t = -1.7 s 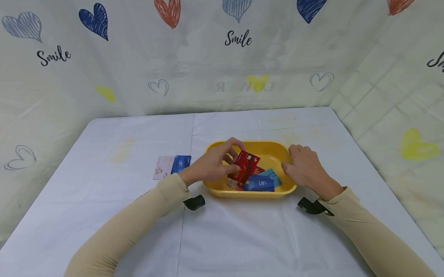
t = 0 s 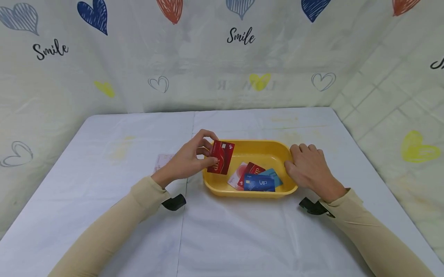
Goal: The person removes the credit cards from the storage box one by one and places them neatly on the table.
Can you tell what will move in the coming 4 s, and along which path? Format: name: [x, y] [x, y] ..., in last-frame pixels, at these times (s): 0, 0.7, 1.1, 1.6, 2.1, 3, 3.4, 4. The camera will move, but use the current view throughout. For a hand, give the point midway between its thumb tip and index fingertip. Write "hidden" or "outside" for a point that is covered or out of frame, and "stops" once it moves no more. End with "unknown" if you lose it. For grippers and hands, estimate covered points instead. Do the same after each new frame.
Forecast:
red VIP card: [221, 158] [201, 149] [191, 146] [181, 147] [172, 148] [160, 153] [153, 157] [147, 162]
left hand: [222, 150] [202, 142] [191, 140] [181, 140] [172, 141] [160, 145] [153, 148] [148, 153]

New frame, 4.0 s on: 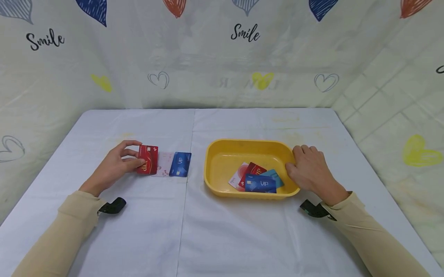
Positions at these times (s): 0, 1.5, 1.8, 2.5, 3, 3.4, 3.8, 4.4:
left hand: [148, 151] [146, 156] [147, 156] [146, 157] [144, 154] [148, 149] [155, 146] [167, 144]

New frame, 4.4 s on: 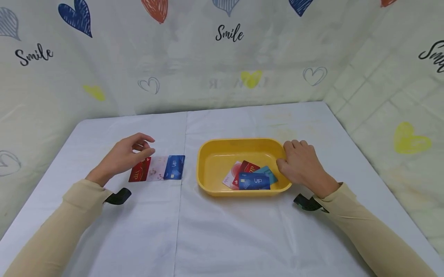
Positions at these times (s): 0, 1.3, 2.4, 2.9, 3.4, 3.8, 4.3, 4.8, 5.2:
left hand: [159, 147] [191, 142] [211, 141] [218, 143] [227, 143] [236, 144] [244, 143] [250, 142] [256, 143]

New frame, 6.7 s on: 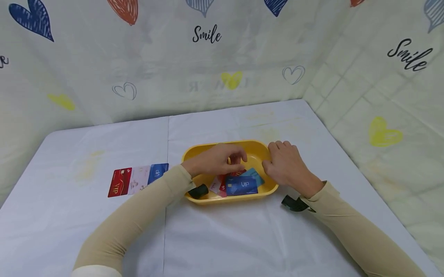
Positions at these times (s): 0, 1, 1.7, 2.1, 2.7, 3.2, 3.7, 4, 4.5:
left hand: [250, 167] [247, 177] stops

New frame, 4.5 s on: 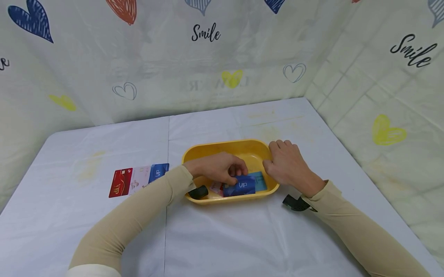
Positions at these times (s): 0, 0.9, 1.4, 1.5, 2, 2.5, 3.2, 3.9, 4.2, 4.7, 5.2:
dark blue VIP card: [239, 186] [239, 185] [239, 184] [239, 184] [240, 183] [239, 181] [235, 178] [228, 175] [226, 174] [217, 172] [209, 170]
left hand: [247, 180] [250, 179] [250, 178] [250, 177] [250, 175] [248, 173] [245, 170] [237, 166] [234, 165] [225, 163] [215, 160]

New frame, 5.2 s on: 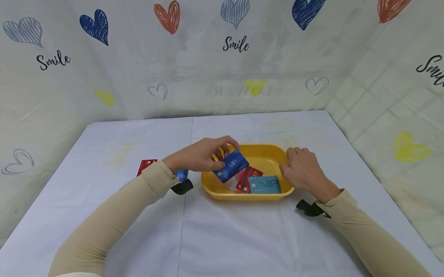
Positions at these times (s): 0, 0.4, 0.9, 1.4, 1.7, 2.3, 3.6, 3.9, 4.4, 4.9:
dark blue VIP card: [231, 166] [224, 164] [214, 160] [208, 159] [206, 158] [202, 158] [180, 154] [174, 155] [161, 155] [153, 155]
left hand: [238, 158] [231, 155] [219, 152] [213, 150] [210, 150] [205, 150] [181, 146] [174, 148] [160, 147] [152, 147]

